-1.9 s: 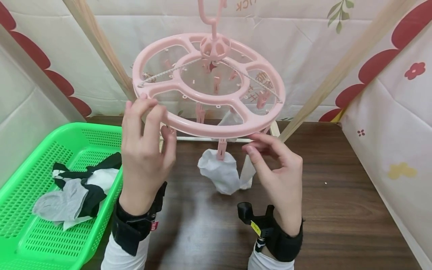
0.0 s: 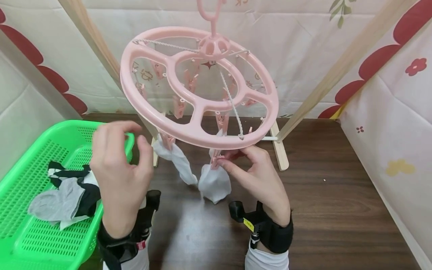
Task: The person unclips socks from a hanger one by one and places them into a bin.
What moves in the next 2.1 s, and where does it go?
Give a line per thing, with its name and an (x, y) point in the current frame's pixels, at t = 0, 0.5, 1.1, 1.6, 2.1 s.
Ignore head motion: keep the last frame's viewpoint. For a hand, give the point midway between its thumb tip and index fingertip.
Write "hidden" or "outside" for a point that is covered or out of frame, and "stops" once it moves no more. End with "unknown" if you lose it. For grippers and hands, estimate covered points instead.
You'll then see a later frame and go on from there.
white sock: (215, 182) (215, 179) (206, 179) (185, 175) (147, 165)
left hand: (146, 131) (212, 168) (204, 165) (185, 161) (137, 151)
right hand: (226, 158) (225, 154) (227, 143) (226, 142) (229, 145)

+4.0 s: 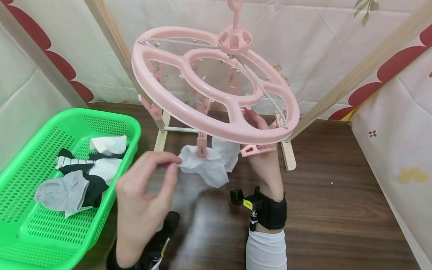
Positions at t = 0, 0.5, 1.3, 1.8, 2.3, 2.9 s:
white sock: (227, 151) (227, 151) (221, 167) (215, 167) (211, 162) (188, 172)

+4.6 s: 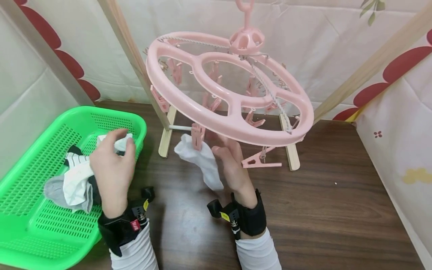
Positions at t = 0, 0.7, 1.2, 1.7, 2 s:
white sock: (201, 160) (199, 157) (201, 162) (188, 158) (170, 155)
left hand: (135, 133) (197, 160) (196, 160) (186, 149) (166, 144)
right hand: (218, 134) (208, 137) (214, 134) (220, 135) (226, 130)

